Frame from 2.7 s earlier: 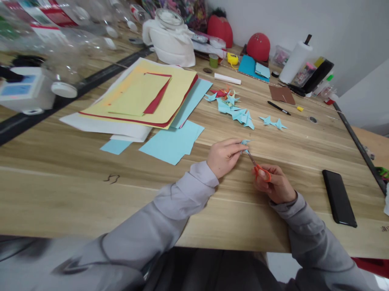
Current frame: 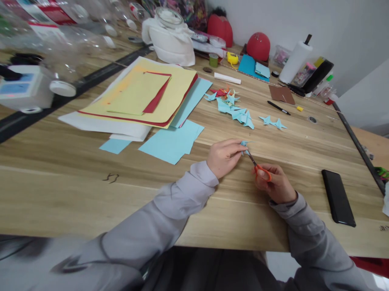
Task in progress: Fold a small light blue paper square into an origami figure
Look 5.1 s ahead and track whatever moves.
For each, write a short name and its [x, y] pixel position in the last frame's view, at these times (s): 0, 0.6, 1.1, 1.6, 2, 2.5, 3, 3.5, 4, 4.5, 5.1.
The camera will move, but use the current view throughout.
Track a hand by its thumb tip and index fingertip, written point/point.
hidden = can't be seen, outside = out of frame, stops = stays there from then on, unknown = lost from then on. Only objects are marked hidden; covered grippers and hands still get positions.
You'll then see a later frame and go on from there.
left hand: [241, 149]/[247, 149] [240, 149]/[246, 148] [241, 149]/[246, 149] [241, 150]/[247, 150] [242, 151]/[248, 150] [242, 151]/[247, 150] [243, 151]/[247, 149] [242, 148]/[246, 146] [245, 154]/[249, 152] stops

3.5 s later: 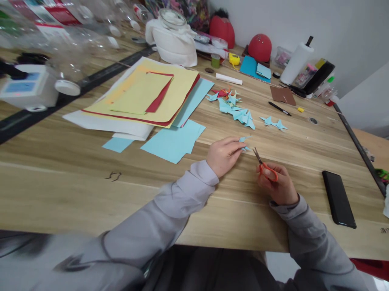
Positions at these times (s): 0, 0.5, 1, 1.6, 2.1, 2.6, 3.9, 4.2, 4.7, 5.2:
left hand: [243, 148]/[247, 147] [246, 154]/[250, 152] [248, 155]/[252, 152] [246, 153]/[249, 151] [248, 154]/[249, 151] [248, 153]/[249, 151] [245, 152]/[249, 151] stops

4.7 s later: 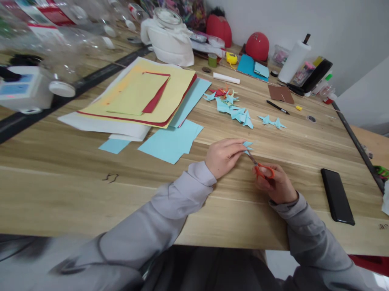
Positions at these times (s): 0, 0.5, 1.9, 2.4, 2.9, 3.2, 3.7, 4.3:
orange-handled scissors: [258, 165] [257, 166] [256, 168] [255, 170] [264, 162] [262, 158] [259, 166] [254, 170]
light blue origami figure: [247, 148] [247, 148] [246, 147] [246, 147] [239, 138] [245, 146] [246, 145] [247, 153]
left hand: [243, 150]/[247, 150] [243, 150]/[247, 150] [242, 150]/[247, 149] [242, 150]/[246, 150] [239, 143]/[239, 140] [248, 151]/[242, 145] [249, 153]/[242, 147] [251, 158]/[248, 151]
right hand: [258, 168]/[257, 176] [259, 168]/[254, 175] [255, 171]/[253, 176] [251, 175]/[250, 176] [258, 165]/[259, 162] [261, 164]/[265, 159] [250, 176]/[255, 164] [253, 175]/[248, 178]

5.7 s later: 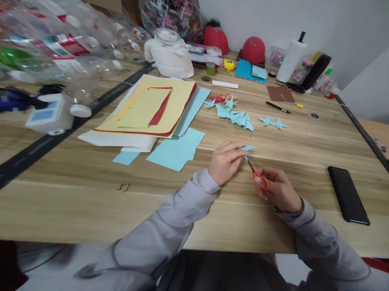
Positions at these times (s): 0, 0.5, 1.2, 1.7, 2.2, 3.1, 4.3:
orange-handled scissors: [255, 174] [255, 174] [254, 173] [254, 174] [253, 174] [260, 170] [270, 158]
left hand: [243, 154]/[249, 155] [242, 155]/[249, 156] [242, 154]/[249, 155] [242, 155]/[249, 155] [242, 155]/[249, 155] [243, 151]/[244, 148] [251, 151]/[249, 153]
right hand: [254, 178]/[252, 182] [253, 179]/[252, 183] [252, 180]/[251, 182] [251, 181]/[250, 182] [249, 180]/[251, 184] [252, 178]/[257, 172] [268, 164]/[269, 162]

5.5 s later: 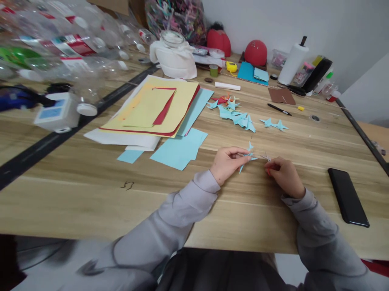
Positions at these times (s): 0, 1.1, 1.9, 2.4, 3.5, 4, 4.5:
light blue origami figure: [246, 158] [249, 165] [249, 168] stops
left hand: [254, 158]/[250, 154] [261, 167]/[252, 163] [259, 169]/[256, 171] [257, 169]/[256, 175] [256, 168]/[256, 174] [256, 171]/[257, 176] [255, 172]/[256, 176]
right hand: [270, 170]/[265, 169] [258, 166]/[257, 167] [261, 169]/[258, 175] [259, 169]/[257, 173] [258, 167]/[260, 171] [260, 169]/[260, 173] [260, 168]/[263, 172]

